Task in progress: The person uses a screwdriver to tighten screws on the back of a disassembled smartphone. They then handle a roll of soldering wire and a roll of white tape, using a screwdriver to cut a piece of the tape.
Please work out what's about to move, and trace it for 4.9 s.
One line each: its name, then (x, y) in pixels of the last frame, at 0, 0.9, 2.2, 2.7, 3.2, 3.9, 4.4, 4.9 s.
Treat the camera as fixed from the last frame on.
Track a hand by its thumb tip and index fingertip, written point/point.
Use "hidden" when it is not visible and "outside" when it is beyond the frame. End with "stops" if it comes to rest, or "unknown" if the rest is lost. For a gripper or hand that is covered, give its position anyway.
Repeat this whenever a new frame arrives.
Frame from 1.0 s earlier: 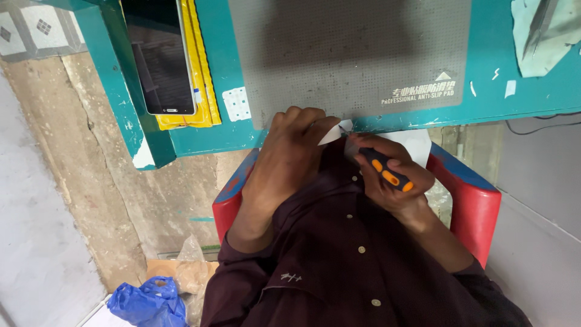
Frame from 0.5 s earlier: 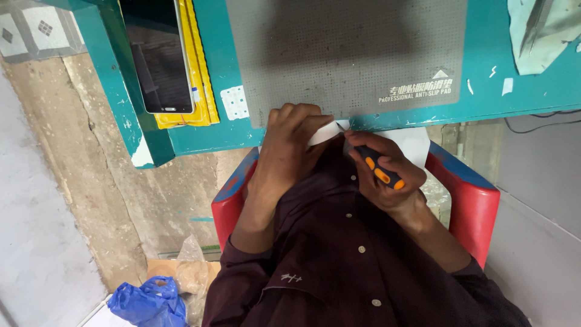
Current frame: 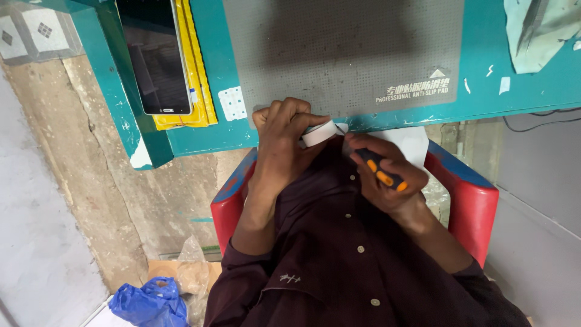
black and orange screwdriver: (372, 163) (383, 8) stops
roll of white tape: (319, 134) (323, 96) (281, 70) (280, 72) (281, 70) (272, 73) (275, 70) (273, 67)
long metal tweezers: (531, 22) hidden (434, 12) hidden hidden (368, 10) (334, 4) outside
pale green cleaning cloth: (540, 32) hidden (328, 39) outside outside stops
left hand: (333, 143)/(326, 118) (344, 102)/(335, 74) (297, 78)/(284, 56) (298, 76)/(285, 58) (301, 77)/(286, 58) (292, 80)/(278, 64) (292, 78)/(277, 60) (291, 74)/(277, 59)
right hand: (356, 154)/(386, 155) (524, 8)/outside (401, 34)/(432, 13) outside outside (313, 47)/(334, 21) (291, 46)/(316, 17) (292, 48)/(313, 19)

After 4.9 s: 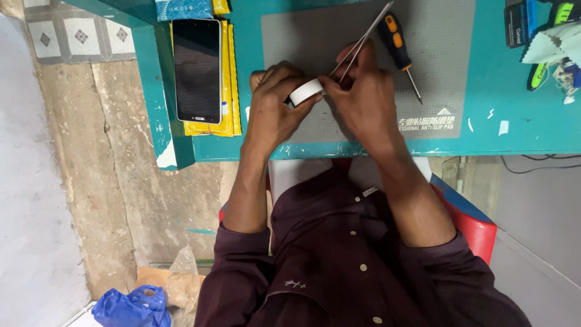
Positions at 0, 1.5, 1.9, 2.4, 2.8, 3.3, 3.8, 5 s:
roll of white tape: (306, 91) (446, 160) (481, 144) (500, 150) (491, 152) (475, 138) stops
long metal tweezers: (360, 44) (533, 171) outside outside (567, 167) (551, 145) (562, 153) (544, 148)
left hand: (321, 98)/(311, 85) (451, 168)/(464, 145) (462, 142)/(492, 130) (503, 165)/(513, 147) (495, 166)/(513, 147) (460, 139)/(493, 124) (471, 142)/(486, 133) (469, 151)/(492, 133)
right hand: (323, 77)/(345, 57) (506, 157)/(525, 155) (525, 162)/(555, 162) (532, 163)/(552, 163) (504, 169)/(501, 162) (491, 140)/(489, 145) (507, 143)/(516, 141) (501, 141)/(521, 138)

